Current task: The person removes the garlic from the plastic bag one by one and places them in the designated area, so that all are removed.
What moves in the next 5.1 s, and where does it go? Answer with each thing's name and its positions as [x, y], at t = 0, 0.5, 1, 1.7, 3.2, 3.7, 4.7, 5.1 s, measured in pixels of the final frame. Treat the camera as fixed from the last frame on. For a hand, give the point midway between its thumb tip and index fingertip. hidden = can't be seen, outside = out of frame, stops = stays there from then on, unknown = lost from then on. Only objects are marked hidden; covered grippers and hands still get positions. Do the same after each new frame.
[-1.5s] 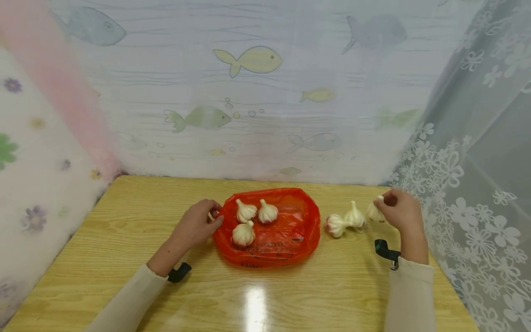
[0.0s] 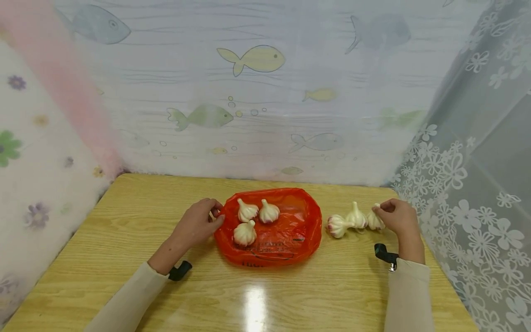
right hand: [375, 208] [372, 202] [363, 194] [343, 187] [278, 206] [261, 215] [244, 227] [245, 230]

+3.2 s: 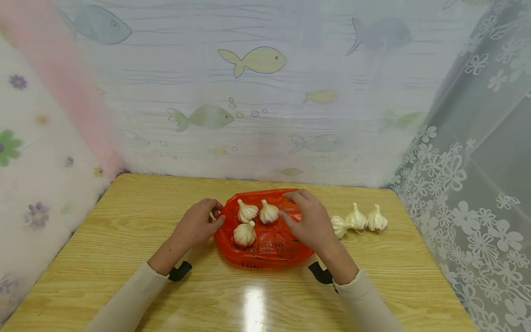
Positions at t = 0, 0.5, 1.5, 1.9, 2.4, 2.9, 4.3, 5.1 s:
white garlic bulb: [245, 234] [245, 234] [245, 234] [243, 235] [244, 236] [245, 234] [254, 228] [268, 218]
right hand: [278, 206] [261, 216] [244, 227] [245, 230] [247, 232] [250, 232] [256, 222] [271, 214]

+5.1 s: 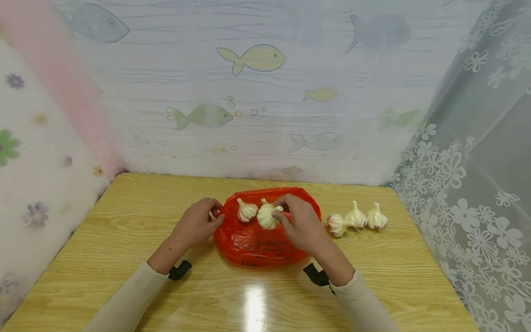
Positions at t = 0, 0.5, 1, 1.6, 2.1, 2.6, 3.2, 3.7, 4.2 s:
white garlic bulb: [268, 217] [282, 212] [288, 211] [298, 214] [316, 219] [336, 227] [363, 231] [372, 237] [370, 239]
right hand: [271, 212] [286, 206] [292, 206] [302, 208] [320, 214] [341, 221] [366, 224] [373, 229] [370, 232]

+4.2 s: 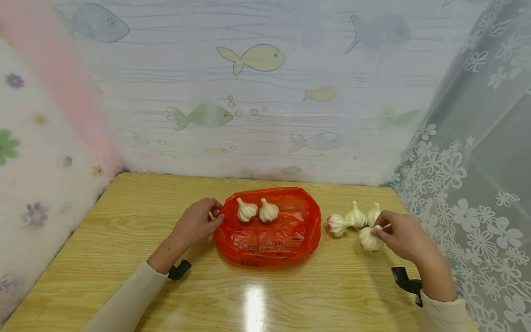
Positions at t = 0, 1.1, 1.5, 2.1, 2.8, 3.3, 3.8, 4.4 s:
right hand: [370, 232] [362, 233] [361, 231] [361, 229] [351, 211] [329, 205] [307, 203] [295, 200]

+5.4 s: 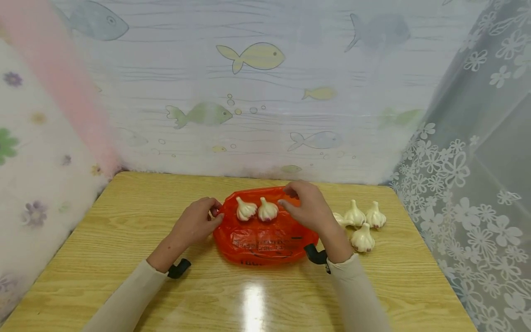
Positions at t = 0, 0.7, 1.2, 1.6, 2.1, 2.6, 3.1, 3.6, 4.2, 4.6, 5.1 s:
right hand: [279, 198] [268, 199] [263, 195] [261, 197] [260, 204] [259, 208] [259, 209] [261, 207] [263, 201] [265, 201] [274, 202]

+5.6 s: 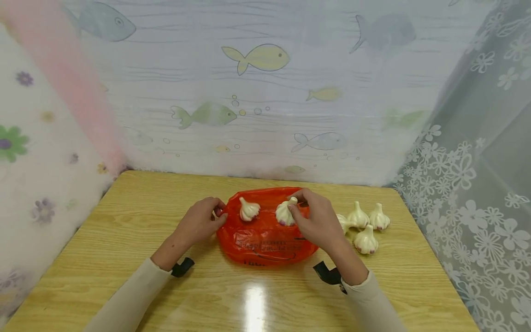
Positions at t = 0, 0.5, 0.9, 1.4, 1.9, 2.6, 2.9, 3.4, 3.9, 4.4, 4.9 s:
white garlic bulb: [285, 213] [301, 216] [318, 218] [336, 220] [344, 230] [342, 241] stops
right hand: [287, 204] [303, 208] [320, 211] [337, 210] [342, 223] [342, 234] [344, 236] [341, 236] [339, 234] [336, 231] [326, 217]

